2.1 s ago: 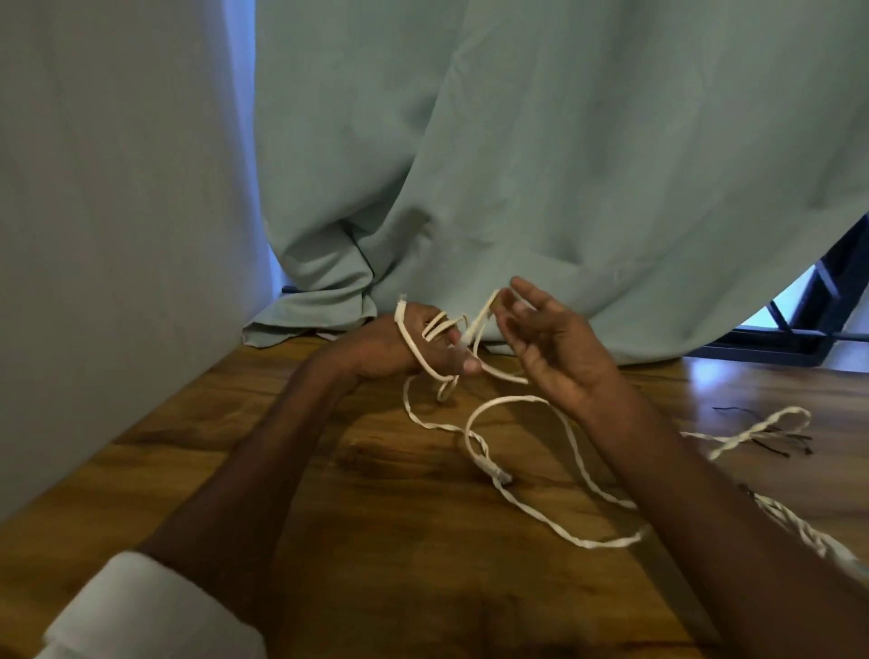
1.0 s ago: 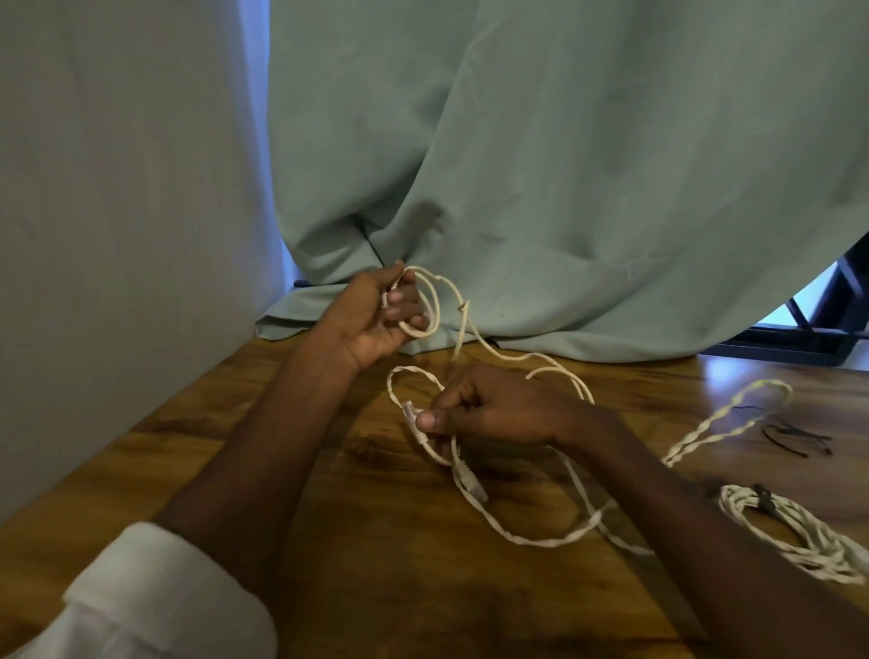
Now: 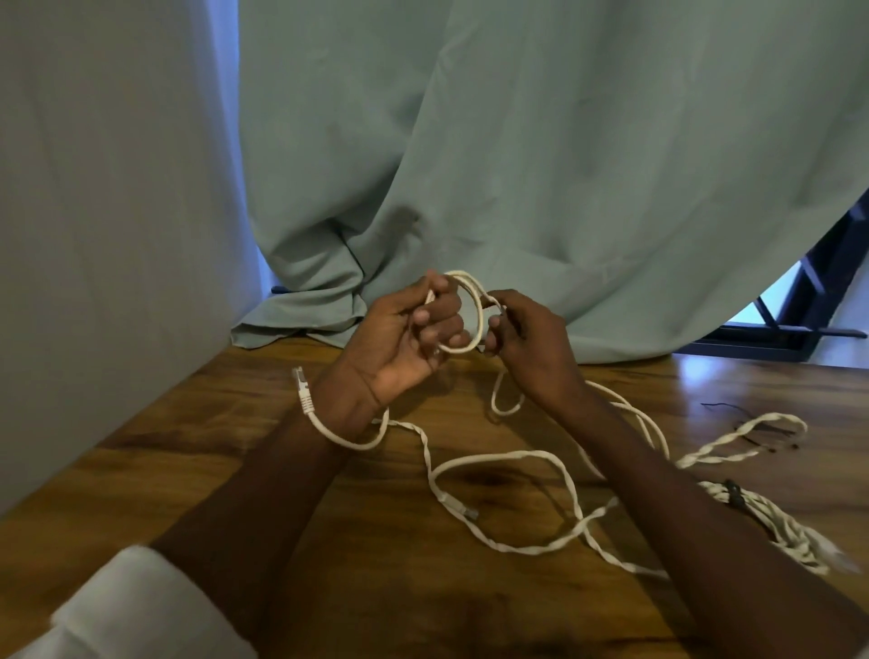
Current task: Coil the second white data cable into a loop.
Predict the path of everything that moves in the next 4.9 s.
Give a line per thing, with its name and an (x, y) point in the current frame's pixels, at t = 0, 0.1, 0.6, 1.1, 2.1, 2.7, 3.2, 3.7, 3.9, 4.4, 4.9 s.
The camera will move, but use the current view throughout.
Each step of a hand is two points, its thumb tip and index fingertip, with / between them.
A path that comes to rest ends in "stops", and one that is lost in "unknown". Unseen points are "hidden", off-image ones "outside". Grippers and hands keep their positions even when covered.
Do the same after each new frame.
white data cable: (470, 307) (424, 302) (421, 343) (437, 311) (459, 320) (397, 293) (359, 293) (419, 318) (452, 326) (467, 318) (461, 293)
left hand: (432, 277)/(441, 285) (401, 266)/(410, 272) (409, 267)/(417, 294) (418, 280)/(430, 318) (440, 272)/(431, 314) (371, 270)/(382, 279) (326, 270)/(360, 250) (412, 291)/(424, 320) (440, 279)/(459, 332) (461, 289)/(468, 329) (429, 258)/(432, 284)
right hand: (491, 322)/(478, 311) (473, 346)/(462, 332) (428, 390)/(426, 370) (436, 337)/(446, 317) (482, 343)/(472, 308) (470, 343)/(452, 354) (460, 366)/(445, 363) (449, 307)/(438, 324) (491, 300)/(482, 312) (466, 329)/(452, 323) (486, 321)/(482, 346)

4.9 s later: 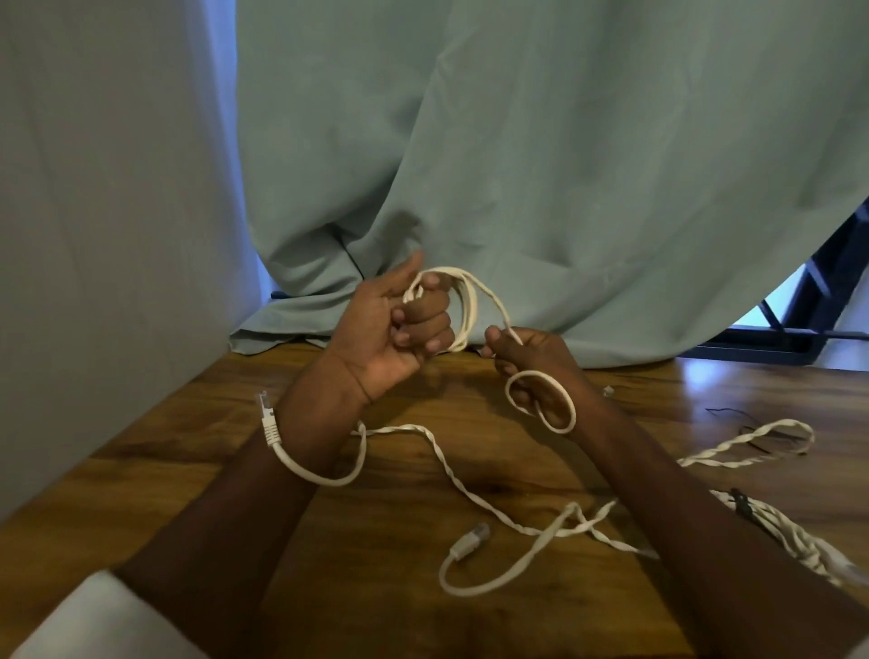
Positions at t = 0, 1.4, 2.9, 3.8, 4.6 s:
white data cable: (460, 299) (444, 351) (452, 348) (416, 327) (431, 318)
left hand: (427, 264)/(430, 291) (442, 300)/(429, 347) (449, 282)/(444, 355) (397, 273)/(430, 308) (415, 284)/(425, 315)
right hand: (486, 326)/(481, 352) (463, 334)/(460, 304) (513, 304)/(499, 300) (446, 361)/(444, 364) (449, 313)/(461, 290)

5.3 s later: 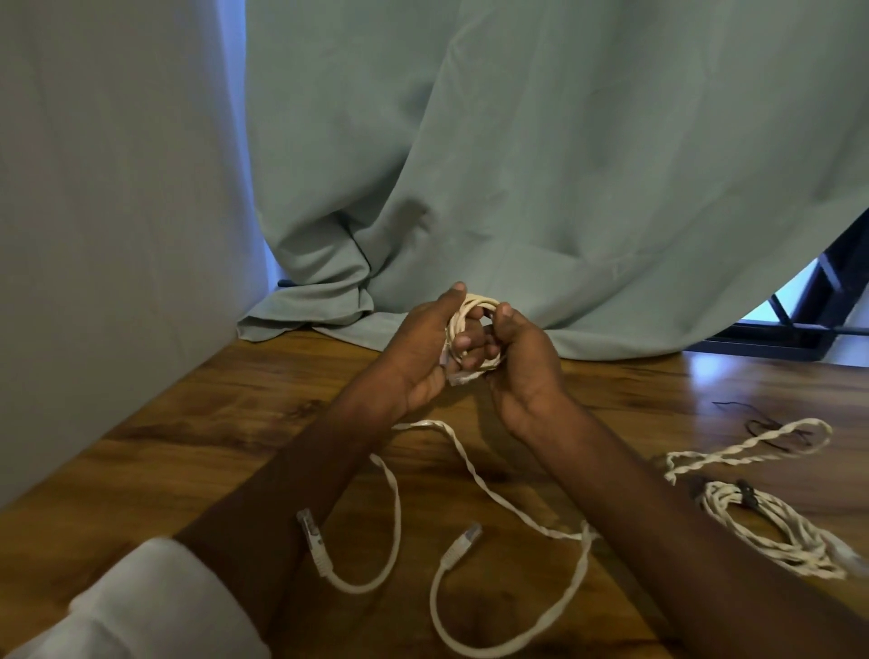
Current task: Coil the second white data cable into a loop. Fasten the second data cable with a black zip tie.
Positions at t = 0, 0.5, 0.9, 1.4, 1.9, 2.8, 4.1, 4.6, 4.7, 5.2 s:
white data cable: (470, 333) (473, 330) (475, 325) (521, 300) (591, 344) (694, 315) (730, 413) (735, 391) (730, 382) (541, 332)
black zip tie: (758, 412) (758, 412) (758, 412) (758, 412) (758, 412) hidden (769, 422) (833, 402) (838, 396) (679, 294)
left hand: (462, 288)/(486, 320) (469, 294)/(475, 307) (456, 284)/(464, 299) (521, 244)/(531, 282) (571, 270)/(594, 302) (677, 255)/(691, 315) (729, 367)/(726, 392) (709, 340)/(725, 378) (699, 325)/(717, 378) (518, 283)/(519, 331)
right hand: (497, 308)/(471, 315) (490, 297)/(488, 292) (497, 290)/(493, 292) (546, 257)/(540, 264) (585, 280)/(579, 284) (820, 355)/(809, 340) (787, 439)/(792, 427) outside/(860, 384) outside (687, 313)/(680, 303)

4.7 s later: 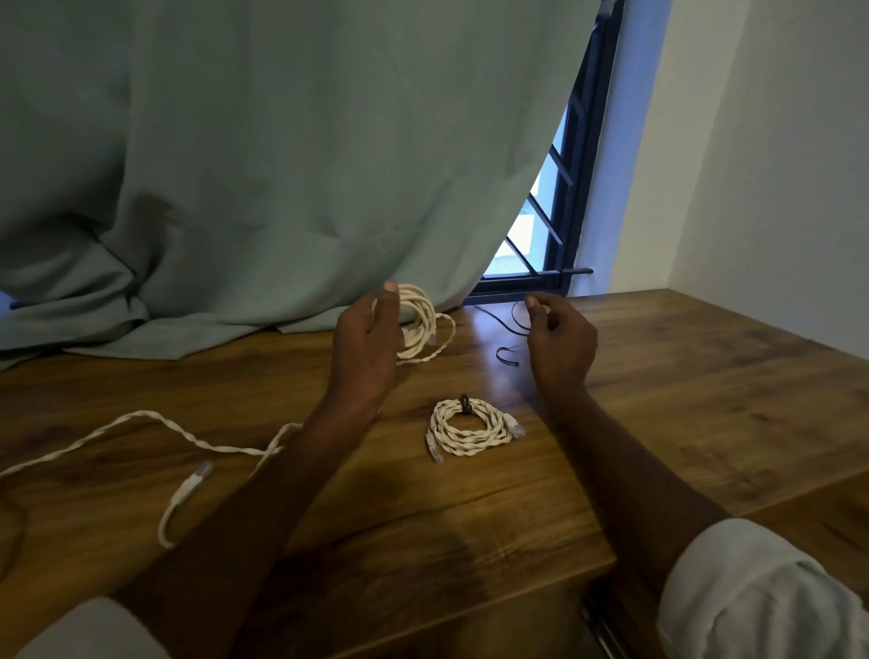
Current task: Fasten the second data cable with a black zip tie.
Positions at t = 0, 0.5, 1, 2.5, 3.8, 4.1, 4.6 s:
white data cable: (417, 322) (270, 310) (181, 313) (211, 327) (274, 321) (262, 324) (233, 324)
black zip tie: (516, 319) (378, 259) (227, 308) (257, 335) (270, 358) (261, 360) (227, 335)
left hand: (388, 282)/(408, 321) (234, 268)/(251, 312) (139, 273)/(173, 305) (172, 286)/(200, 322) (249, 295)/(279, 307) (232, 294)/(266, 308) (199, 286)/(235, 308)
right hand: (537, 300)/(532, 300) (384, 274)/(378, 266) (244, 302)/(224, 303) (277, 315)/(265, 310) (272, 316)/(261, 314) (263, 314)/(250, 315) (238, 323)/(232, 327)

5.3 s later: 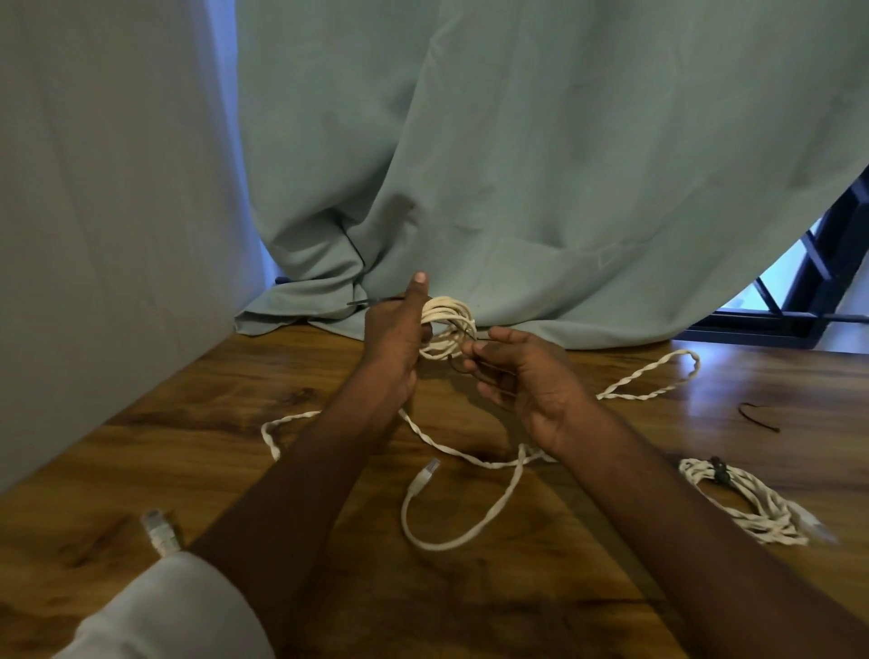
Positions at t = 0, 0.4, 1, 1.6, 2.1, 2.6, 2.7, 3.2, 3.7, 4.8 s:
white data cable: (447, 327) (445, 336) (417, 329) (423, 339) (431, 337) (438, 341) (441, 344) (441, 333) (433, 334) (449, 337)
black zip tie: (464, 342) (444, 342) (443, 321) (431, 320) (450, 320) (464, 333) (468, 334) (477, 357) (466, 312) (482, 331)
left hand: (420, 274)/(432, 305) (432, 299)/(436, 325) (395, 299)/(402, 306) (402, 306)/(413, 314) (415, 302)/(422, 304) (426, 302)/(432, 300) (430, 302)/(436, 301) (427, 293)/(435, 299) (415, 301)/(425, 304) (437, 288)/(443, 296)
right hand: (473, 345)/(480, 328) (458, 356)/(456, 341) (471, 324)/(462, 319) (472, 327)/(454, 307) (499, 298)/(491, 298) (506, 291)/(500, 291) (509, 290)/(503, 291) (513, 297)/(511, 302) (530, 274)/(520, 277) (515, 302)/(508, 296)

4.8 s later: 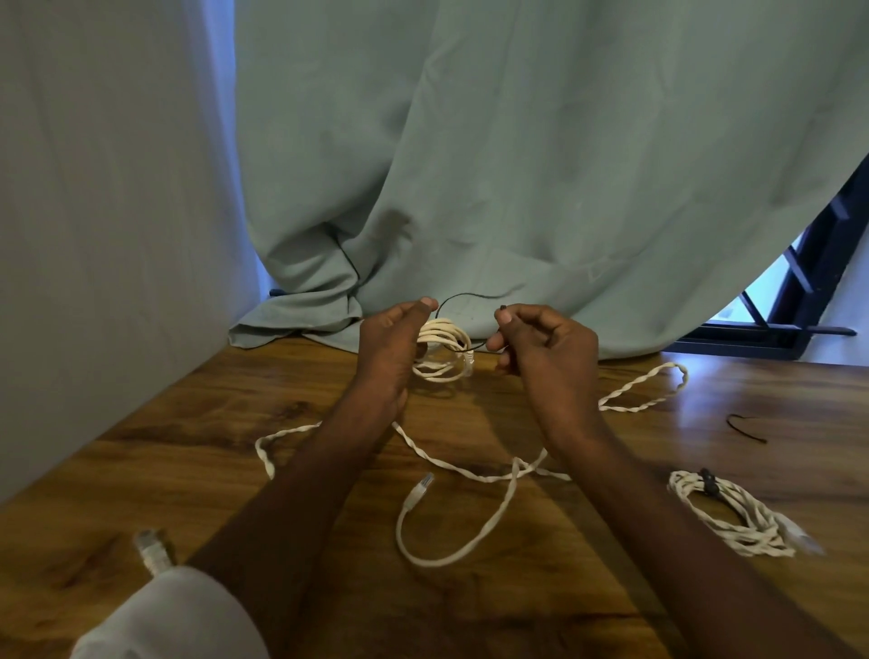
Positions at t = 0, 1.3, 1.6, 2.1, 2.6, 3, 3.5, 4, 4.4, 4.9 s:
white data cable: (443, 351) (413, 342) (398, 347) (399, 357) (417, 353) (455, 359) (457, 349) (468, 344) (439, 345) (435, 356)
black zip tie: (475, 345) (431, 343) (411, 346) (415, 348) (448, 341) (484, 317) (493, 306) (468, 348) (462, 332) (463, 349)
left hand: (431, 302)/(437, 310) (387, 301)/(393, 315) (378, 307)/(375, 319) (389, 316)/(382, 311) (406, 302)/(404, 314) (438, 309)/(445, 335) (436, 323)/(458, 342) (454, 327)/(463, 340) (425, 324)/(422, 331) (425, 323)/(422, 328)
right hand: (507, 316)/(501, 311) (466, 369)/(456, 355) (451, 372)/(436, 355) (459, 358)/(446, 344) (470, 343)/(462, 328) (483, 339)/(485, 330) (472, 349)/(474, 337) (485, 344)/(481, 351) (485, 332)/(482, 337) (489, 322)/(499, 307)

